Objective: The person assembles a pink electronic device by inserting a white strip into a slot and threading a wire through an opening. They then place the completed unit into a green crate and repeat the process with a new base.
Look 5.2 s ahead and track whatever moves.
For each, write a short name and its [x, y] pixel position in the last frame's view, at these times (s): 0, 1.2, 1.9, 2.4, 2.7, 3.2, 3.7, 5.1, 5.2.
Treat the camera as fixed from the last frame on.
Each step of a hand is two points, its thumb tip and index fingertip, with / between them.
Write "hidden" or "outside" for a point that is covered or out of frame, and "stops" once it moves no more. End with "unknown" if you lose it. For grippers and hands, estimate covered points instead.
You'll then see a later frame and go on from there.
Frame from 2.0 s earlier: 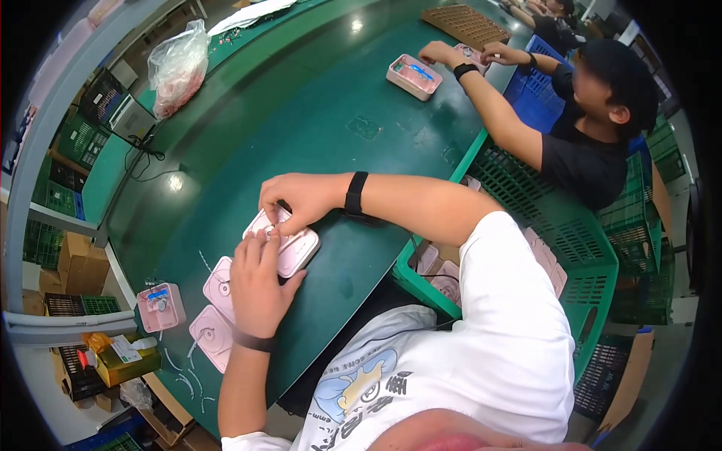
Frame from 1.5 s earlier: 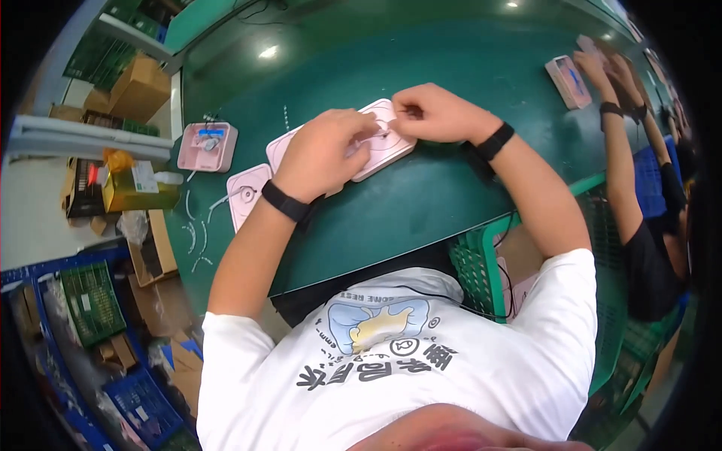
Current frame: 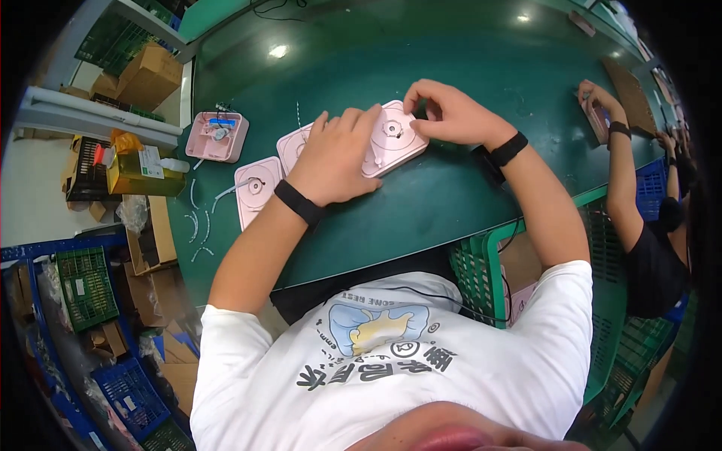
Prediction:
pink plastic device housing: [386, 139] [538, 68] stops
pink plastic device housing: [294, 149] [376, 149] [371, 140] [359, 146] [354, 146] [350, 147] [352, 145] [370, 142] [370, 143]
white flexible LED strip: [299, 115] [344, 96] [378, 92] [371, 106] [368, 113] [367, 116] hidden [388, 110] [385, 113]
left hand: [380, 174]/[374, 114] [380, 178]/[349, 99] [385, 181]/[333, 107] [369, 179]/[327, 111] [361, 179]/[325, 113] [358, 179]/[322, 113] [362, 176]/[324, 112] [377, 182]/[334, 116] [378, 183]/[336, 117]
right hand: [415, 123]/[412, 113] [372, 127]/[373, 120] [378, 121]/[378, 111] [361, 127]/[358, 115] [365, 128]/[362, 120] [358, 132]/[357, 123] [356, 132]/[355, 120] [377, 127]/[379, 115] [376, 131]/[377, 120]

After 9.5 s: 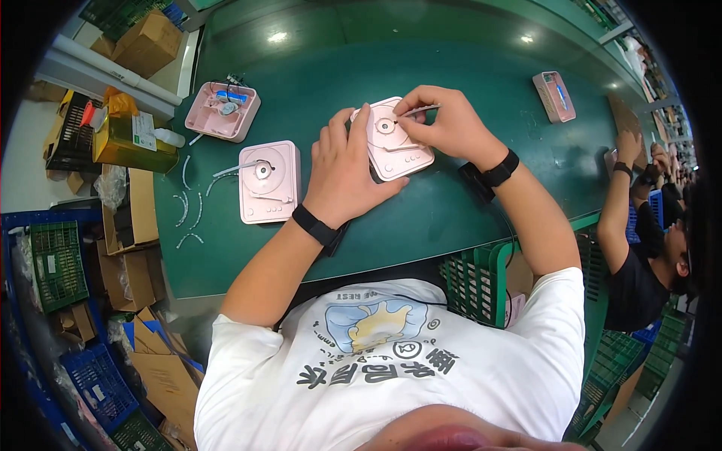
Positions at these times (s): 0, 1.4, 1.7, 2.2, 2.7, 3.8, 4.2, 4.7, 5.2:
pink plastic device housing: [394, 140] [375, 143] [375, 143] [376, 145] [367, 143] [374, 145] [390, 144] stops
white flexible LED strip: [419, 109] [390, 106] [388, 106] hidden hidden [380, 100] [379, 103] [364, 110] [357, 130]
left hand: [396, 182]/[364, 107] [371, 176]/[353, 103] [370, 177]/[352, 106] [376, 178]/[354, 104] [366, 175]/[350, 102] [371, 179]/[349, 106] [385, 179]/[360, 105] [382, 118]/[373, 112] [366, 132]/[356, 129]
right hand: [403, 122]/[402, 113] [379, 121]/[382, 105] [381, 123]/[387, 105] [384, 126]/[383, 110] [372, 126]/[374, 107] [383, 121]/[379, 100] [397, 123]/[394, 98] [392, 121]/[394, 99] [394, 125]/[391, 108]

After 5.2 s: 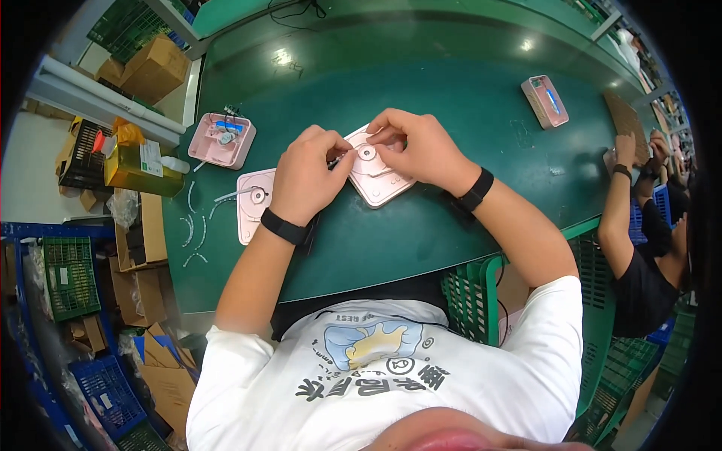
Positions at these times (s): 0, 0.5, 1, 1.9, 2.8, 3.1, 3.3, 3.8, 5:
pink plastic device housing: [377, 167] [375, 178] [370, 174] [374, 173] [375, 176] [377, 179] [375, 177] [367, 188] [447, 102]
white flexible LED strip: [344, 156] [346, 164] [348, 174] hidden hidden hidden hidden hidden hidden
left hand: [352, 157]/[343, 154] [378, 204]/[362, 176] [378, 196]/[348, 150] [384, 212]/[358, 147] [369, 212]/[371, 170] [367, 212]/[373, 171] [370, 211]/[376, 172] [369, 189]/[367, 183] [274, 191]/[250, 136]
right hand: [379, 148]/[375, 132] [379, 158]/[354, 144] [386, 161]/[373, 151] [372, 175]/[381, 167] [389, 165]/[392, 151] [391, 169]/[393, 156] [393, 167]/[391, 156] [384, 171]/[393, 158] [448, 87]/[458, 110]

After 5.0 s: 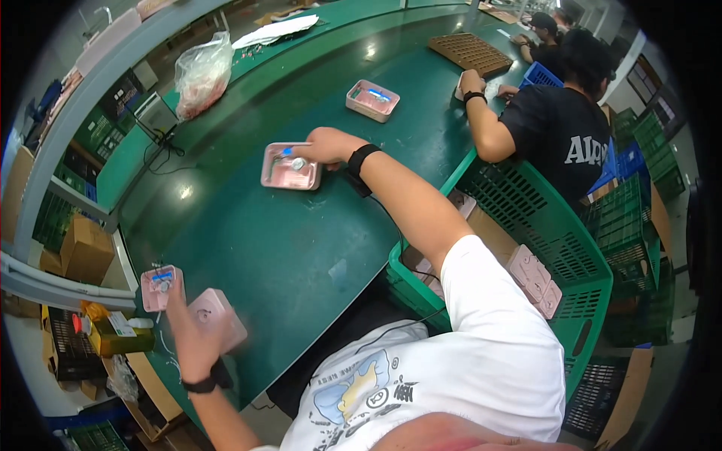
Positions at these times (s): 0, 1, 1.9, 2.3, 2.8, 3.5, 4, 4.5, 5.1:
pink plastic device housing: [291, 167] [344, 110] stops
pink plastic device housing: [218, 319] [274, 259] stops
white flexible LED strip: hidden [247, 258] [257, 248] [264, 264] [256, 258] [253, 243] [257, 249] [240, 243] [241, 266]
left hand: [215, 308]/[178, 277] [289, 294]/[230, 240] unknown
right hand: [290, 153]/[311, 162] [267, 249]/[255, 248] [270, 245]/[268, 236] [273, 250]/[262, 244] [272, 249]/[265, 245] [272, 245]/[269, 241] [264, 247]/[260, 241] [261, 248]/[245, 236] [269, 253]/[246, 252]

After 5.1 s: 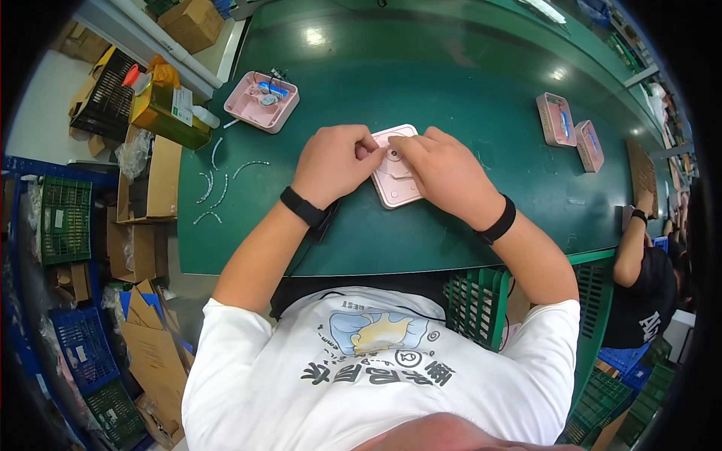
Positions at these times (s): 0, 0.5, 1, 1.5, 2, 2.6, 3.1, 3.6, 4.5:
pink plastic device housing: [399, 167] [398, 168] [399, 168] [402, 169] [402, 169] [392, 174] [394, 174] [388, 172] [385, 150]
left hand: [381, 156]/[370, 153] [378, 165]/[375, 162] [395, 208]/[395, 170] [384, 207]/[389, 143] [381, 205]/[402, 161] [381, 194]/[396, 164] [393, 176]/[385, 176] [389, 169]/[388, 144] [360, 112]/[390, 134]
right hand: [411, 161]/[393, 141] [411, 164]/[392, 147] [411, 164]/[399, 153] [411, 170]/[418, 164] [418, 162]/[422, 152] [414, 167]/[421, 158] [412, 176]/[423, 170] [413, 177]/[426, 168] [393, 176]/[397, 122]

